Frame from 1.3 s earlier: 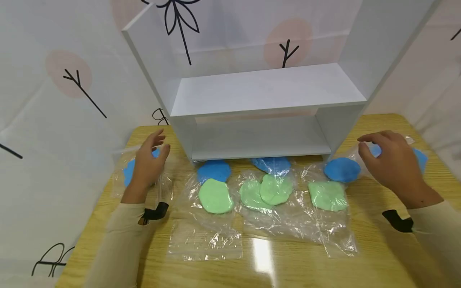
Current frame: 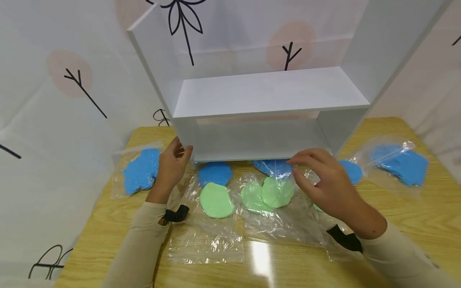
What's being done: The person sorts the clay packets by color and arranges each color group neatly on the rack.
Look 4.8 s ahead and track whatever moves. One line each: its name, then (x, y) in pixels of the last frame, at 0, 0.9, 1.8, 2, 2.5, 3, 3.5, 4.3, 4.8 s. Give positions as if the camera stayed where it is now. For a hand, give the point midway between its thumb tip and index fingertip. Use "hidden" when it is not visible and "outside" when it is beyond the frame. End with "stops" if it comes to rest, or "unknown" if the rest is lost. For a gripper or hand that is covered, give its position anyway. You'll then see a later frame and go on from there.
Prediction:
small round blue clay packet: (350, 171) (350, 171) (350, 171) (350, 171) (350, 171) (340, 169) (339, 170) (339, 172) (341, 168)
left hand: (195, 139) (199, 144) stops
right hand: (298, 170) (299, 170) (328, 161) (332, 163) (342, 170) (342, 174) (341, 175) (340, 175) (341, 171)

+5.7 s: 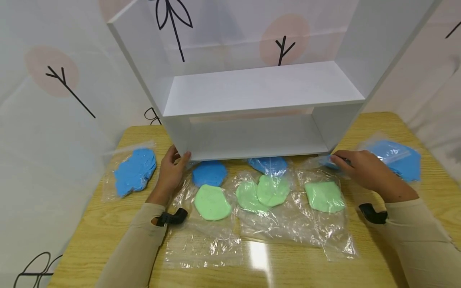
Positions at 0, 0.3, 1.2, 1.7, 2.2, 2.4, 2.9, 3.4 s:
small round blue clay packet: (332, 162) (332, 163) (333, 163) (333, 156) (327, 150) (324, 150) (315, 141) (310, 131)
right hand: (338, 159) (337, 161) (341, 167) (341, 159) (336, 152) (335, 152) (324, 136) (320, 119)

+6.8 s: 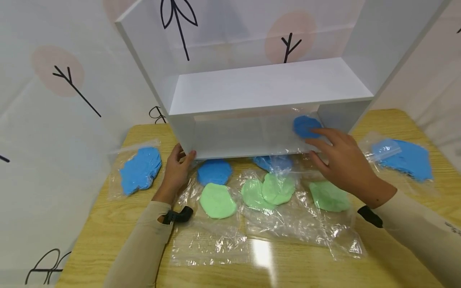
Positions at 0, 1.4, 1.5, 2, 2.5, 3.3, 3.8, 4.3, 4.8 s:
large irregular blue clay packet: (403, 158) (403, 158) (403, 158) (403, 158) (394, 157) (390, 157) (386, 160) stops
right hand: (312, 148) (379, 143) (381, 142) (390, 145) (392, 152) (391, 154) (390, 156) stops

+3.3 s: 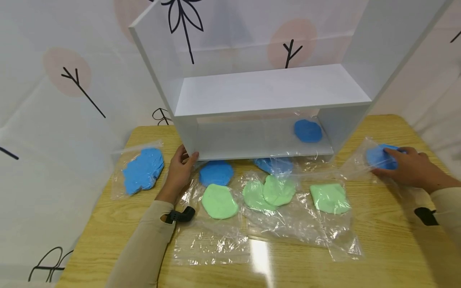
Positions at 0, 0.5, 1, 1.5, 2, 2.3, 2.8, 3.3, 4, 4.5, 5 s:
large irregular blue clay packet: (388, 158) (384, 161) (385, 163) (384, 164) (383, 164) (382, 165) (381, 168) (385, 166) (393, 161) (386, 162) (394, 154)
right hand: (388, 157) (388, 160) (389, 160) (387, 162) (385, 164) (383, 165) (383, 167) (385, 168) (390, 159) (381, 163) (391, 155)

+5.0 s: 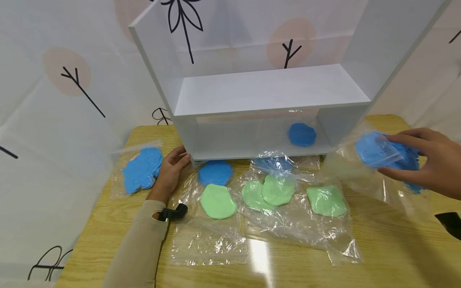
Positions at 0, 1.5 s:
large irregular blue clay packet: (390, 154) (288, 141)
right hand: (390, 156) (290, 144)

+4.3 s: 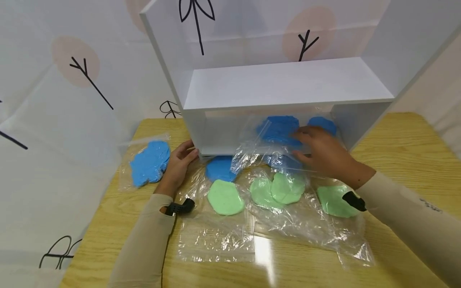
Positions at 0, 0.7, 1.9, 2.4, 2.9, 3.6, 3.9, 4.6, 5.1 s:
right hand: (297, 146) (279, 187) (282, 175) (284, 173) (287, 170) (290, 173) (294, 178) (296, 171) (304, 163)

